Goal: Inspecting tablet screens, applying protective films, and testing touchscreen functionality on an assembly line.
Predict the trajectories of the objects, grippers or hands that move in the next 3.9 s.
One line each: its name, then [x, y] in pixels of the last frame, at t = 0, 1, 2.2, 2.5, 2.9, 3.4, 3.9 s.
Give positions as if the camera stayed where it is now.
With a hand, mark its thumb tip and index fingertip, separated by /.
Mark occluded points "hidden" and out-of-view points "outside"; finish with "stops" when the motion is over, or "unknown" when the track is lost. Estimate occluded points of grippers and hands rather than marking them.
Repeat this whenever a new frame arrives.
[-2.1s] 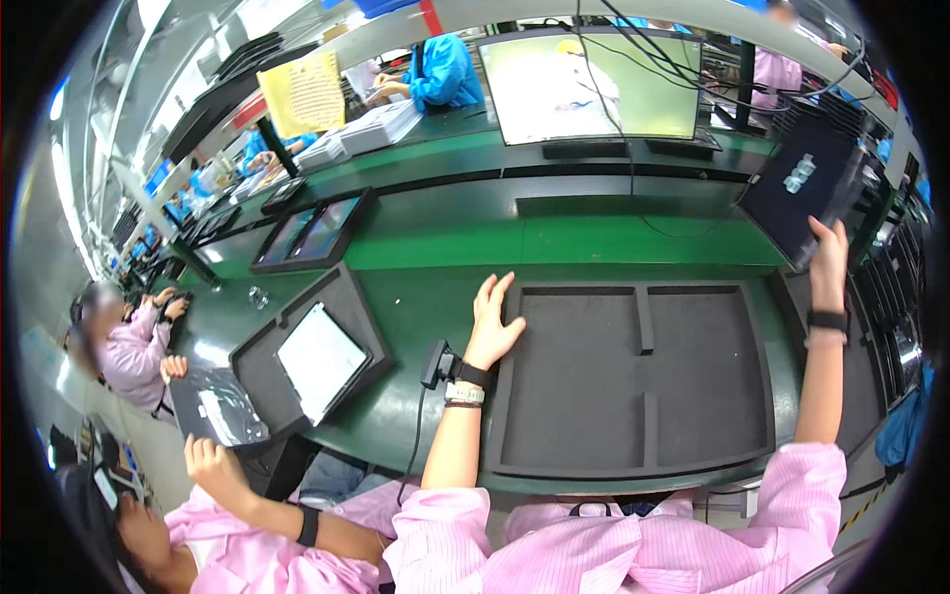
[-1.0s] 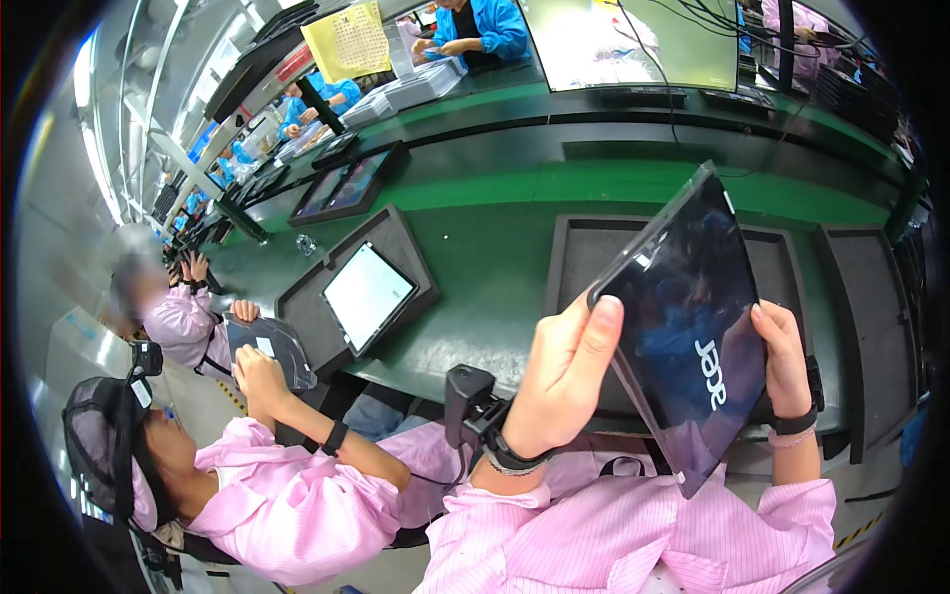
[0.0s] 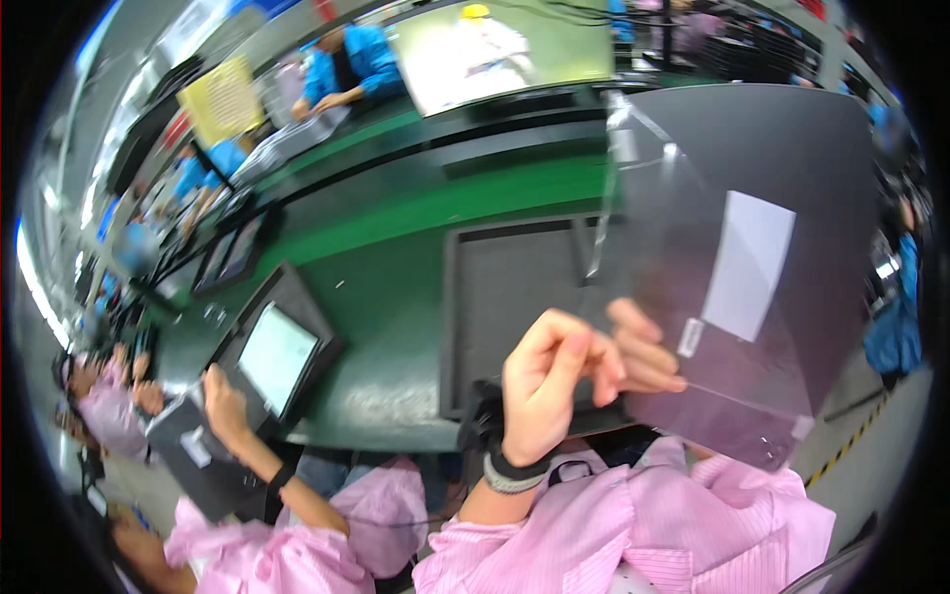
Acer tablet with protective film: [735, 267] [639, 315] [672, 344] [657, 351] [620, 277] [506, 278] [491, 293]
left hand: [573, 324]/[586, 348] [482, 333]/[487, 365] [586, 381]/[595, 350] [565, 371]/[571, 347] [507, 356]/[513, 328] [413, 317]/[439, 302] [410, 323]/[434, 322]
right hand: [666, 302]/[660, 330] [704, 285]/[695, 314] [786, 310]/[772, 285] [785, 322]/[777, 291] [768, 227]/[749, 178] [666, 436]/[663, 372] [661, 378]/[671, 350]

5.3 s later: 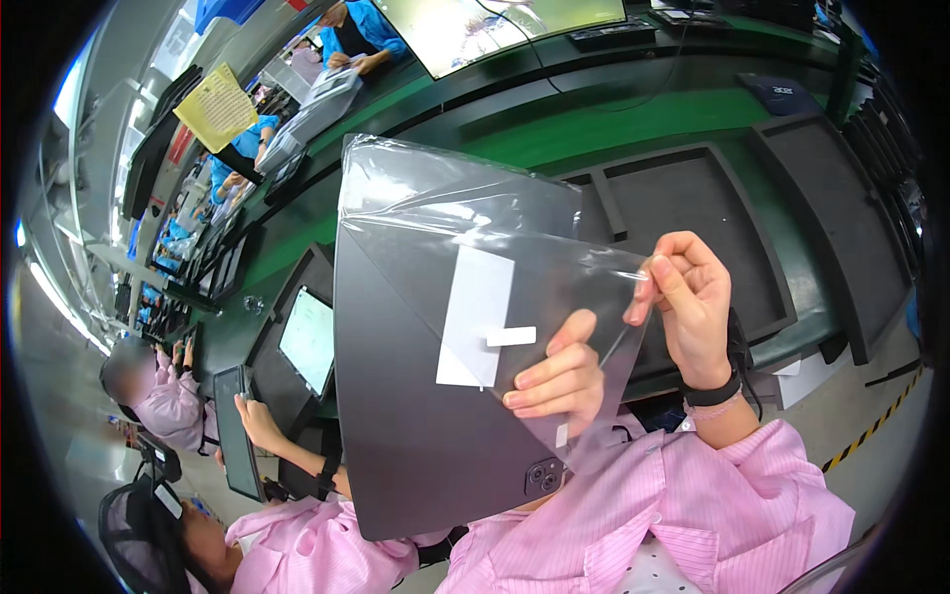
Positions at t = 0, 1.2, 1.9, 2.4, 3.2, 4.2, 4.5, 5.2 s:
Acer tablet with protective film: [453, 342] [615, 284] [603, 217] [599, 226] [568, 239] [560, 248] stops
left hand: [558, 339]/[547, 349] [532, 311]/[559, 271] [513, 275]/[533, 265] [519, 280]/[534, 272] [521, 293]/[532, 274] [518, 225]/[524, 221] [533, 248]/[513, 223] [519, 349]/[522, 328]
right hand: [661, 255]/[655, 258] [773, 140]/[760, 94] [691, 237]/[670, 278] [693, 243]/[683, 263] [675, 289]/[691, 278] [696, 375]/[693, 314] [703, 366]/[700, 303] [636, 328]/[630, 307]

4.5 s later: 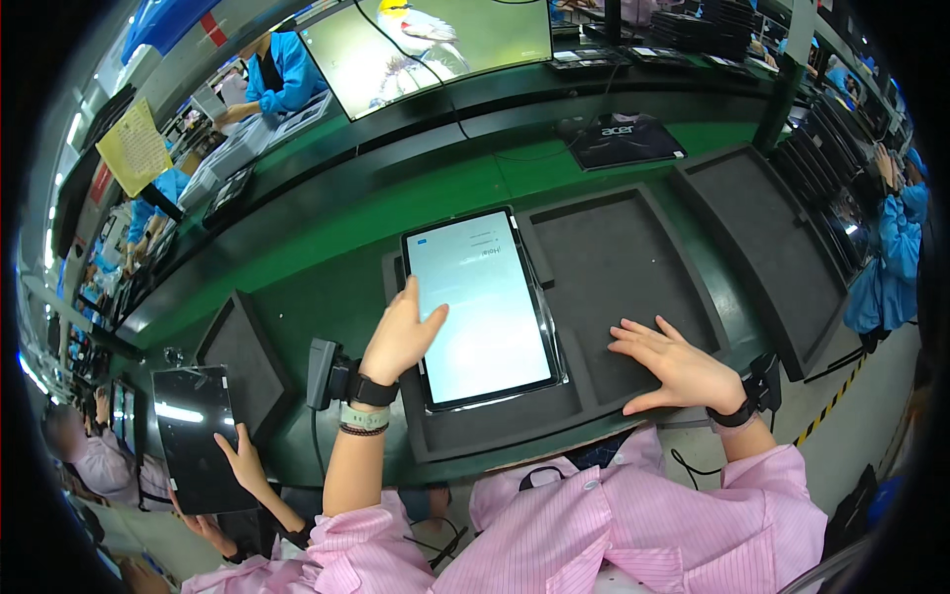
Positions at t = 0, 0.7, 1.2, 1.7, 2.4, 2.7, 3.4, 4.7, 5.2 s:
Acer tablet with protective film: [620, 141] [620, 141] [620, 141] [620, 141] [620, 141] [620, 141] [620, 141] [620, 141] [470, 171]
left hand: [444, 307]/[422, 279] [436, 411]/[437, 390] [417, 290]/[402, 258] [399, 287]/[371, 254] [365, 300]/[346, 283] [368, 296]/[349, 279] [378, 291]/[360, 275] [389, 292]/[369, 276] [385, 291]/[375, 279]
right hand: [628, 410]/[620, 349] [555, 383]/[546, 362] [531, 334]/[510, 309] [523, 227]/[513, 208] [614, 208]/[621, 184] [575, 246]/[582, 186] [481, 429]/[440, 385] [513, 179]/[515, 166] [525, 151]/[550, 165]

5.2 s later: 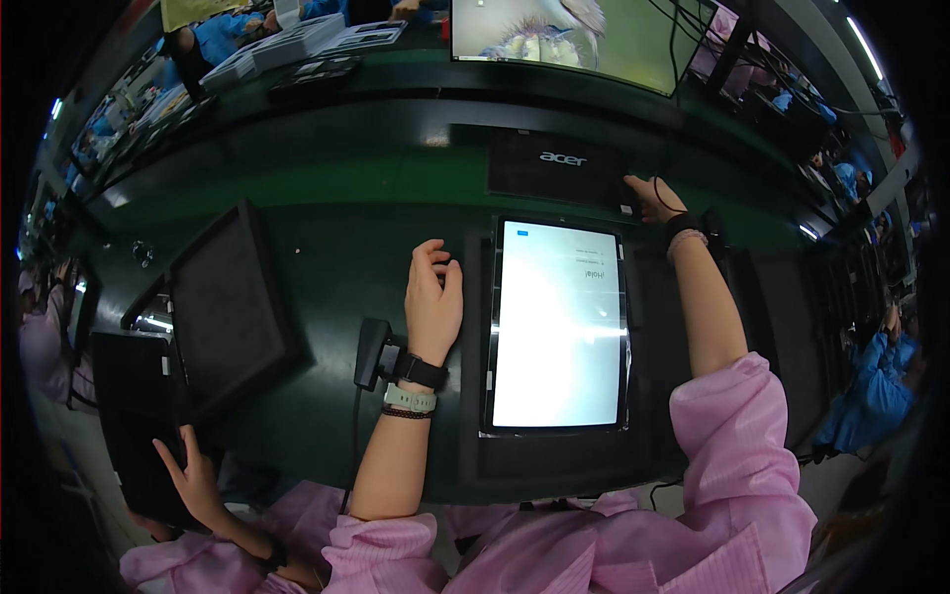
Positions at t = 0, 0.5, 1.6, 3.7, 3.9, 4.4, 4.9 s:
Acer tablet with protective film: [561, 168] [549, 160] [743, 299] [681, 325] stops
right hand: [624, 174]/[635, 195] [606, 169]/[613, 174] [798, 217]/[793, 205] [524, 345]/[506, 295] [527, 268]/[520, 239] [617, 259]/[614, 237] [742, 259]/[793, 229]

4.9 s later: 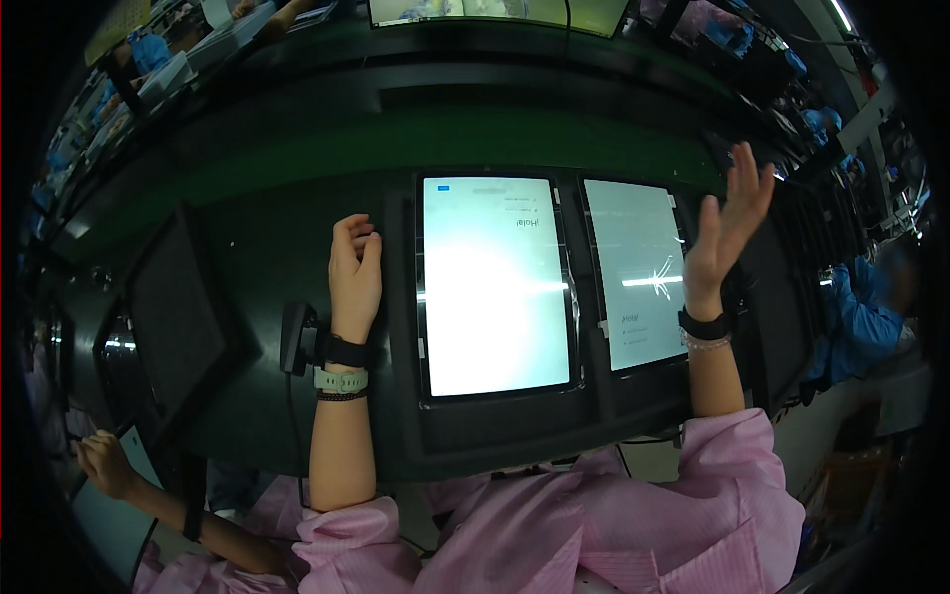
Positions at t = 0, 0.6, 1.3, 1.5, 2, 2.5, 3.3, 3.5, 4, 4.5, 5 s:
Acer tablet with protective film: [638, 272] [638, 272] [638, 272] [638, 272] [638, 272] [637, 269] [656, 258] [667, 268] [683, 276] [710, 280] [715, 294]
left hand: [374, 234]/[367, 218] [376, 235]/[369, 216] [431, 178]/[449, 162] [456, 160]/[460, 158] [457, 185]/[444, 192] [555, 166]/[546, 159] [612, 136]/[621, 156] [617, 165]/[638, 188] [642, 194]/[659, 216] [692, 240]/[680, 269] [692, 247]/[697, 254]
right hand: [703, 197]/[763, 160] [686, 208]/[716, 165] [709, 193]/[734, 165] [688, 190]/[711, 160] [682, 191]/[704, 168] [682, 190]/[705, 172] [716, 173]/[679, 185] [726, 182]/[692, 191] [741, 222]/[707, 226] [767, 236]/[726, 235] [777, 254]/[751, 261]

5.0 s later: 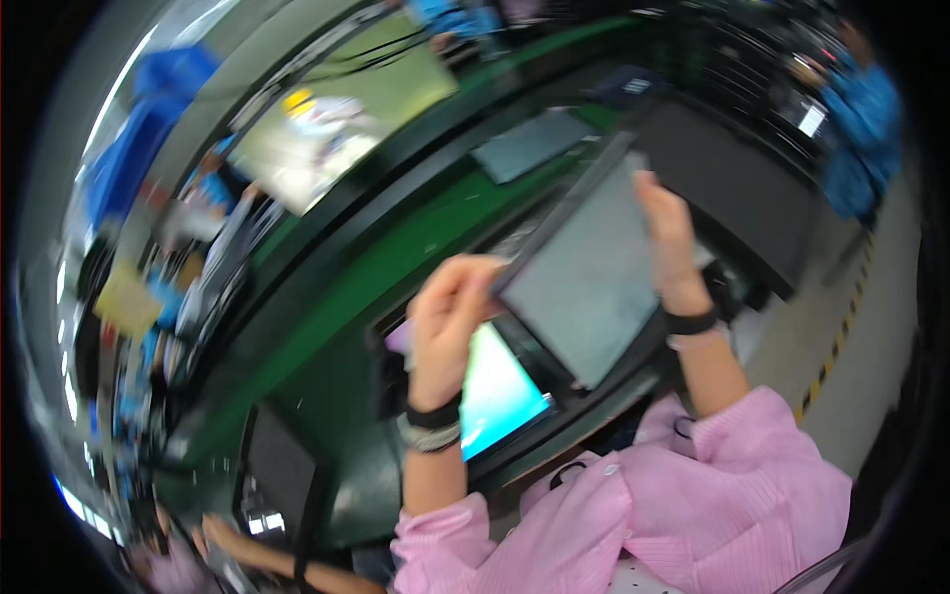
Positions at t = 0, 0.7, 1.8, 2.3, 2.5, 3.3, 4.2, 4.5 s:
Acer tablet with protective film: [586, 267] [602, 276] [693, 253] [712, 267] [611, 269] [466, 325] [488, 376] [477, 359]
left hand: [482, 276]/[503, 271] [502, 241]/[520, 256] [542, 291]/[551, 300] [546, 352]/[539, 363] [481, 368]/[485, 374] [408, 388]/[399, 350] [392, 441]/[406, 388] [403, 424]/[413, 384]
right hand: [646, 174]/[629, 201] [667, 163]/[645, 166] [611, 147]/[586, 149] [678, 186]/[629, 227] [627, 146]/[632, 198] [510, 200]/[479, 222] [492, 285]/[483, 281] [499, 296]/[481, 265]

